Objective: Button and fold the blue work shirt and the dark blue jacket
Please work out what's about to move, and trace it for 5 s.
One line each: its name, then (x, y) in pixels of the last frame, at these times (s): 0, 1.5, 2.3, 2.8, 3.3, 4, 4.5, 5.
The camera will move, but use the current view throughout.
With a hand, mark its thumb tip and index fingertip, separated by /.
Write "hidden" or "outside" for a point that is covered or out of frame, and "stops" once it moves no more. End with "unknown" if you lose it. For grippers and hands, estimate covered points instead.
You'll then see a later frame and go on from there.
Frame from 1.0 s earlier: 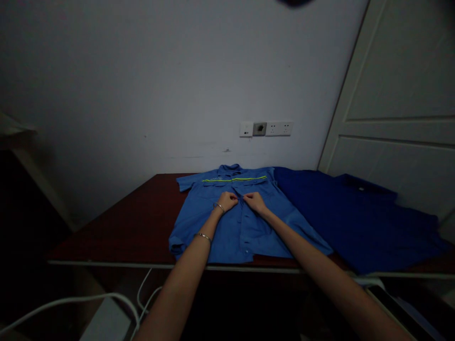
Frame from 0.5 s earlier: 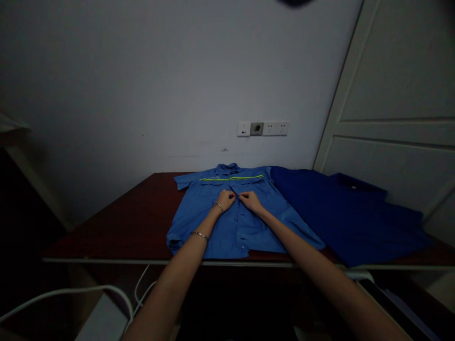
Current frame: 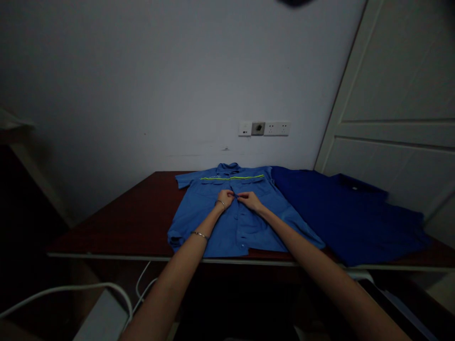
right hand: (239, 199)/(235, 197) (237, 197)/(235, 198) (238, 194)/(237, 195) (243, 191)/(243, 193) (238, 196)/(240, 199) (237, 197)/(241, 199) (237, 197)/(238, 200) (242, 192)/(242, 194)

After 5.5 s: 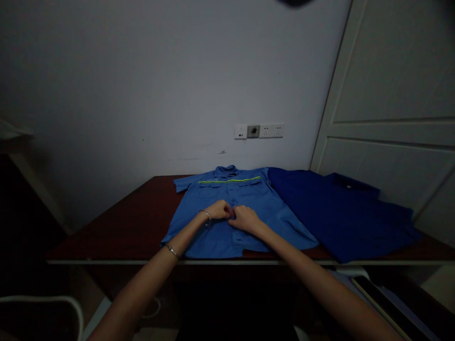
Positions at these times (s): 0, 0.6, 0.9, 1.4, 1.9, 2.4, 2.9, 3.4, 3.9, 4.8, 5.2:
left hand: (227, 217)/(232, 217) (231, 221)/(235, 219) (232, 218)/(235, 219) (233, 211)/(235, 212) (233, 212)/(237, 212) (232, 212)/(234, 212) (232, 211)/(235, 212) (232, 211)/(233, 211) (232, 208)/(227, 205) stops
right hand: (231, 220)/(234, 217) (240, 216)/(237, 216) (240, 210)/(235, 209) (239, 209)/(234, 206) (240, 207)/(236, 205) (239, 209)/(236, 207) (239, 210)/(235, 207) (238, 209)/(234, 208) (236, 211)/(230, 207) (236, 210)/(233, 210) (236, 209)/(234, 209)

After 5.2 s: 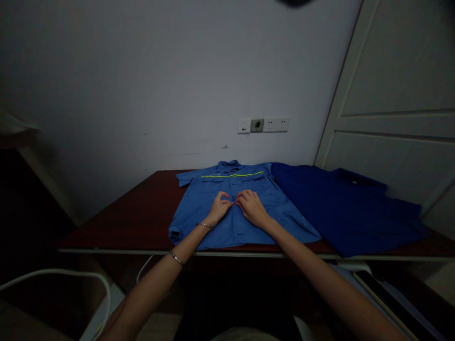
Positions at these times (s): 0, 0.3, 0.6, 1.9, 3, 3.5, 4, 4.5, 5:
left hand: (234, 204)/(230, 198) (233, 204)/(237, 203) (237, 206)/(238, 204) (233, 207)/(235, 204) (233, 205)/(234, 205) (232, 204)/(233, 200) (236, 205)/(231, 214) (238, 239)/(241, 236) (234, 221)/(239, 221)
right hand: (239, 203)/(237, 203) (240, 203)/(237, 202) (240, 203)/(237, 203) (235, 205)/(239, 210) (235, 208)/(236, 211) (234, 236)/(233, 229) (245, 236)/(236, 229) (249, 215)/(249, 214) (249, 209)/(247, 205)

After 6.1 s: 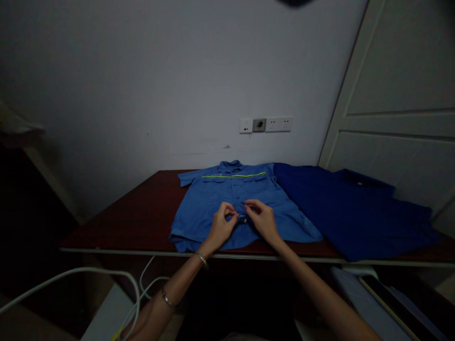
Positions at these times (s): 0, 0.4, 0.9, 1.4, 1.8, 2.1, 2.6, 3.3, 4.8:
left hand: (238, 215)/(235, 212) (237, 214)/(234, 214) (239, 216)/(237, 216) (243, 230)/(244, 226) (241, 221)/(243, 223) (239, 218)/(241, 218) stops
right hand: (246, 207)/(243, 204) (243, 213)/(242, 209) (244, 213)/(243, 209) (246, 211)/(245, 208) (245, 212)/(244, 209) (245, 214)/(244, 210) (245, 214)/(243, 211) (246, 214)/(245, 208) (246, 218)/(242, 207)

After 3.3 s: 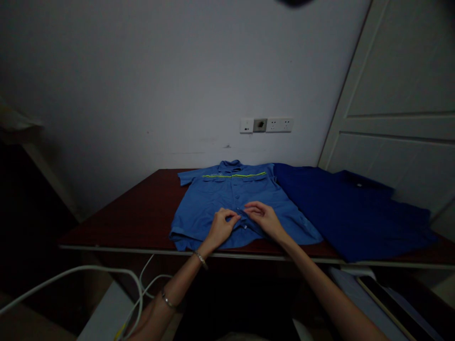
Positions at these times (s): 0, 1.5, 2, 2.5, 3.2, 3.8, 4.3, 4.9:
right hand: (246, 214)/(245, 208) (246, 218)/(242, 206) (245, 221)/(240, 213) (244, 220)/(240, 217) (243, 219)/(238, 217) (245, 219)/(239, 219) (245, 219)/(239, 218) (243, 214)/(245, 215)

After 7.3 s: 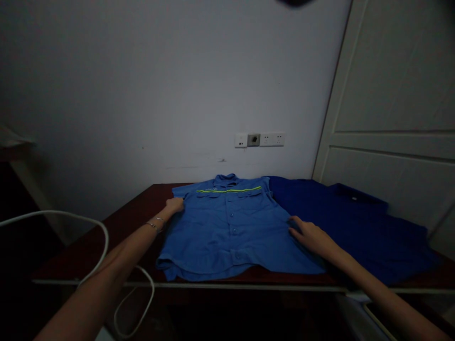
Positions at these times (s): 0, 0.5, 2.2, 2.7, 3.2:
blue work shirt with yellow stripe: (232, 220) (232, 221) (230, 231) (231, 231) (230, 218)
left hand: (184, 206)/(182, 205) (187, 211)/(175, 215) unknown
right hand: (291, 229)/(289, 221) (289, 235)/(281, 213) (260, 179)/(265, 175) (266, 172)/(268, 170) (265, 176)/(265, 171)

